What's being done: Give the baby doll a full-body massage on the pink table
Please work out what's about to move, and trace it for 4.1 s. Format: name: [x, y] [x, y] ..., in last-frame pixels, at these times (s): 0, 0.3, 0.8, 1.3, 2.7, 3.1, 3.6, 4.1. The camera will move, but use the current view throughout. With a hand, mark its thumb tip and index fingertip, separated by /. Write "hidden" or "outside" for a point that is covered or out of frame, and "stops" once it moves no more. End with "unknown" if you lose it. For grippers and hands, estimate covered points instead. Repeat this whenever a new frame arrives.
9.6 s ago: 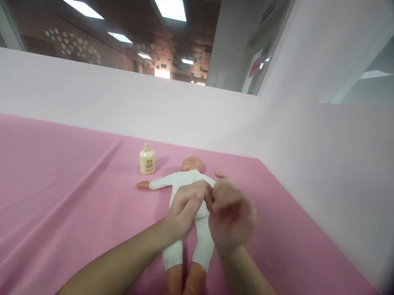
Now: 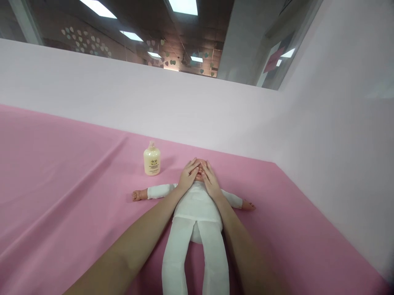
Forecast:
left hand: [198, 167]/[201, 161] [196, 167]/[193, 158] [196, 166]/[194, 158] [197, 166]/[196, 158] [197, 166]/[193, 158] [198, 167]/[200, 160] [198, 167]/[201, 162] [197, 166]/[198, 160]
right hand: [202, 172]/[200, 162] [201, 171]/[210, 164] [201, 170]/[209, 163] [202, 170]/[207, 161] [201, 170]/[209, 164] [203, 170]/[204, 160] [203, 171]/[201, 162] [203, 170]/[206, 161]

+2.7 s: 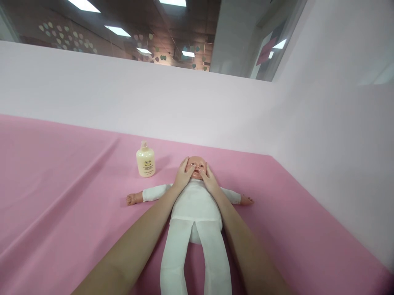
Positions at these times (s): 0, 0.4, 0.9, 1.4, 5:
left hand: [193, 164]/[189, 156] [195, 165]/[197, 158] [194, 164]/[198, 160] [193, 164]/[194, 157] [194, 165]/[190, 156]
right hand: [198, 167]/[206, 160] [200, 168]/[201, 157] [200, 168]/[197, 159] [200, 167]/[202, 158] [202, 167]/[203, 161]

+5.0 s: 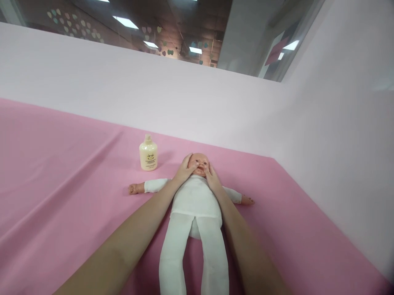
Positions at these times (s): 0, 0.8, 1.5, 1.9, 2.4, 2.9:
left hand: [196, 161]/[193, 153] [193, 159]/[192, 152] [200, 167]/[196, 154] [193, 159]/[195, 153] [197, 163]/[191, 153] [188, 156]/[190, 154]

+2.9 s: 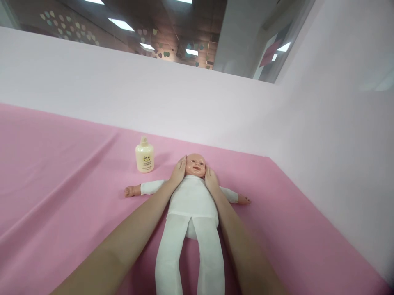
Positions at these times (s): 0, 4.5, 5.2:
left hand: [185, 157]/[187, 154] [188, 172]/[188, 154] [194, 174]/[189, 153]
right hand: [206, 164]/[200, 165] [201, 176]/[203, 159] [196, 175]/[205, 160]

